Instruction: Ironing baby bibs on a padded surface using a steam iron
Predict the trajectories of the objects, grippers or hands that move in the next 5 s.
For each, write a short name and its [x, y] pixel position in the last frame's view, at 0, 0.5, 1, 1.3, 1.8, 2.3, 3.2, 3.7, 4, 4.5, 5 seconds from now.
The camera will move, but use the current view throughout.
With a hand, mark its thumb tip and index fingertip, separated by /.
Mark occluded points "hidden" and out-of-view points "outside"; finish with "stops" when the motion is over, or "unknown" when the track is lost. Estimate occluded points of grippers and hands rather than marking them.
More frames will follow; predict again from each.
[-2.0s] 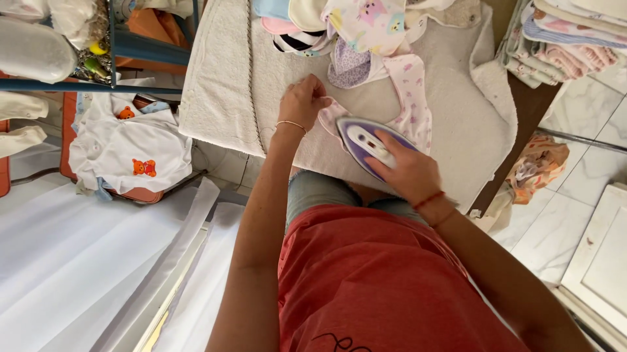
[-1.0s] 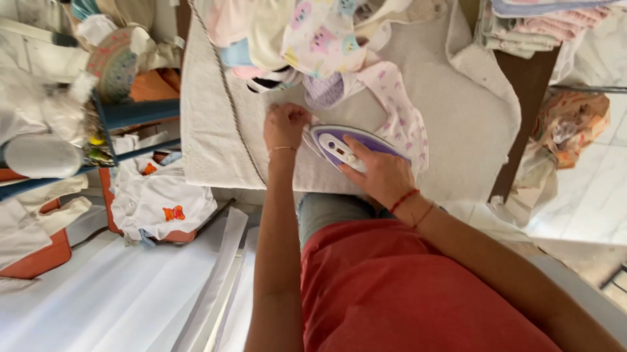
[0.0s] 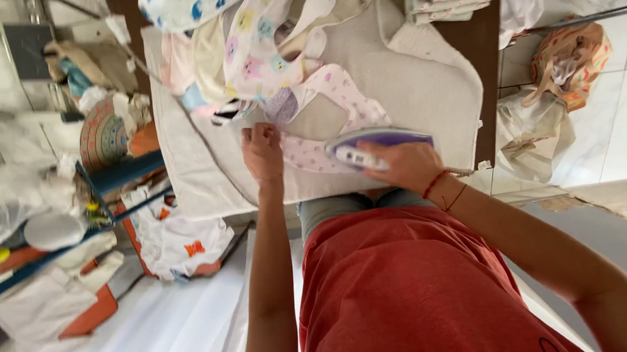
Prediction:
purple and white steam iron: [377, 152] [392, 152] [407, 138] [395, 101] [372, 77] [365, 76] [402, 139] [409, 136] [403, 132] [407, 144] [399, 124]
pink bib with purple print: [351, 115] [367, 117] [355, 136] [345, 139] [361, 138] [357, 139] [358, 116] [362, 105] [358, 94] [365, 109] [356, 136]
left hand: [275, 133]/[272, 131] [361, 106]/[356, 79] [369, 79]/[364, 70] [318, 79]/[309, 74] [306, 68]/[294, 76] [303, 71]/[294, 74] [302, 73]/[293, 75] [310, 89]/[311, 78] [341, 123]/[338, 98] stops
right hand: [363, 171]/[359, 146] [375, 172]/[376, 140] [389, 154]/[400, 119] [377, 117]/[383, 82] [355, 86]/[348, 58] [351, 89]/[344, 63] [386, 165]/[368, 140] [395, 158]/[381, 132] [389, 150]/[380, 118] [397, 162]/[384, 132] [385, 141]/[382, 111]

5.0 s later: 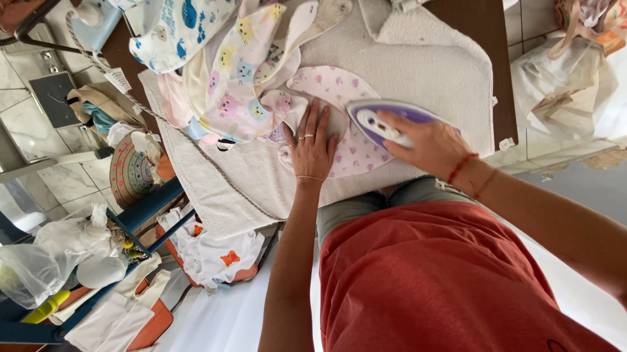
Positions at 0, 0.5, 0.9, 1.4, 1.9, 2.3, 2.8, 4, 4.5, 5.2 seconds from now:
purple and white steam iron: [397, 127] [374, 100] [388, 115] [370, 162] [389, 163] [483, 114] [503, 123] stops
pink bib with purple print: [355, 145] [365, 147] [367, 148] [359, 113] [359, 113] [367, 119] [348, 112] outside stops
cream bib with gray floral print: [298, 25] [298, 25] [298, 25] [298, 25] [298, 25] [298, 25] [298, 25] [298, 25] outside [377, 91]
left hand: [337, 132]/[328, 109] [334, 133]/[324, 110] [320, 142]/[308, 121] [252, 187]/[249, 180] [270, 171]/[270, 162] [406, 167]/[385, 154] [401, 159]/[389, 164] [192, 45]/[194, 39] outside [299, 107]/[288, 60]
right hand: [385, 145]/[377, 114] [356, 113]/[345, 83] [377, 128]/[362, 98] [364, 184]/[339, 162] [379, 178]/[353, 155] [472, 107]/[475, 71] [366, 130]/[370, 107] outside [487, 83]/[479, 61] [471, 54]/[397, 33]

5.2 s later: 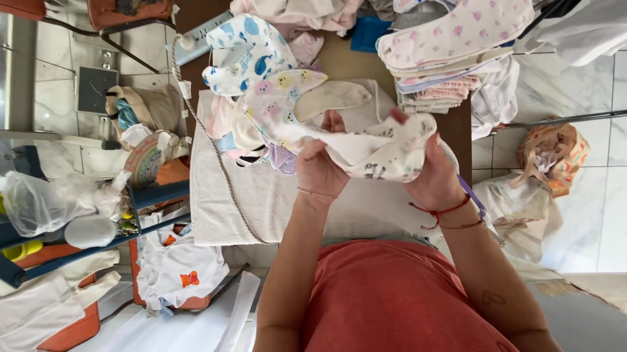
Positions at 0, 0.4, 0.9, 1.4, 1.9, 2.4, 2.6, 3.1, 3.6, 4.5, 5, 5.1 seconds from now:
purple and white steam iron: [468, 191] [468, 191] [468, 191] [419, 197] [372, 197] [327, 213] [319, 216] [325, 216] [331, 214] [437, 196] [445, 196] [443, 203]
cream bib with gray floral print: [377, 152] [334, 148] [354, 182] [362, 188] [344, 192] [350, 173] [358, 174] [358, 174] [358, 174] [368, 183] [390, 208] [388, 207]
left hand: [327, 143]/[329, 114] [346, 151]/[348, 136] [298, 213]/[296, 215] [312, 210]/[298, 208] [301, 207]/[294, 205] [293, 204]/[289, 205] [280, 200]/[279, 200] [278, 202]/[277, 203] [277, 202]/[277, 202] [372, 212]/[368, 204] [368, 188]/[367, 152] [364, 187]/[361, 166]
right hand: [433, 137]/[398, 116] [373, 178]/[390, 124] [389, 197]/[371, 204] [416, 187]/[443, 160] [370, 204]/[365, 191] [323, 223]/[321, 208] [312, 224]/[310, 209] [317, 224]/[311, 209] [318, 227]/[314, 213] [431, 180]/[439, 168] [438, 181]/[446, 166] [437, 193]/[443, 181]

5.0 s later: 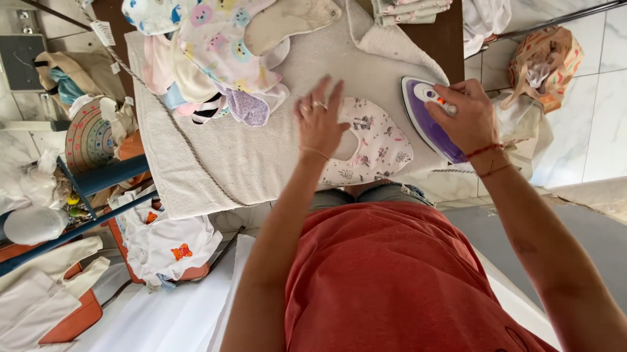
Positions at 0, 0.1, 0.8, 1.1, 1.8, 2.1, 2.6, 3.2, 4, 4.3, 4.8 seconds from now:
purple and white steam iron: [438, 119] [437, 128] [362, 114] [364, 113] [369, 109] [357, 111] [353, 113] [414, 137] [415, 148] [416, 146] [468, 188]
cream bib with gray floral print: [375, 145] [373, 145] [360, 157] [361, 157] [362, 153] [361, 154] [358, 158] [355, 129] [356, 135] [359, 141] [367, 139]
left hand: [348, 126]/[340, 81] [344, 126]/[337, 102] [298, 121]/[293, 120] [288, 118]/[286, 119] [294, 116]/[289, 119] [294, 116]/[289, 119] [290, 114]/[289, 119] [340, 171]/[328, 166] [309, 109]/[297, 109] [301, 113]/[308, 106] [393, 199]/[397, 154]
right hand: [428, 105]/[436, 85] [428, 119]/[434, 103] [337, 120]/[336, 107] [336, 122]/[333, 107] [342, 124]/[339, 112] [330, 124]/[327, 110] [323, 116]/[326, 101] [390, 154]/[385, 139] [388, 174]/[384, 160] [394, 144]/[397, 129] [471, 174]/[486, 162]

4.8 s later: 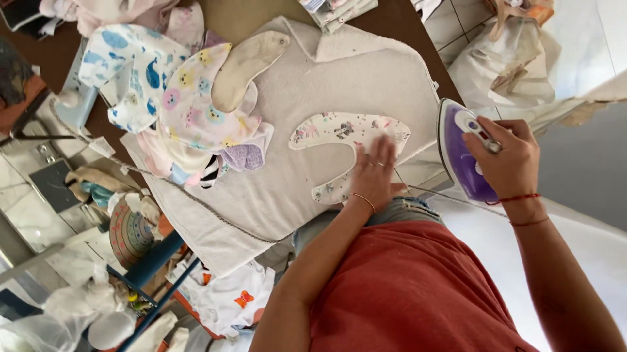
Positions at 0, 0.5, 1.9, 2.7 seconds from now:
purple and white steam iron: [473, 152] [401, 170] [365, 112] [435, 98]
cream bib with gray floral print: [358, 142] [356, 136] [361, 161] [369, 144]
left hand: [408, 186]/[393, 143] [327, 125]/[306, 105] [289, 129]/[283, 129] [329, 122]/[311, 109]
right hand: [470, 136]/[480, 119] [376, 164]/[379, 147] [335, 130]/[328, 117] [420, 86]/[421, 65]

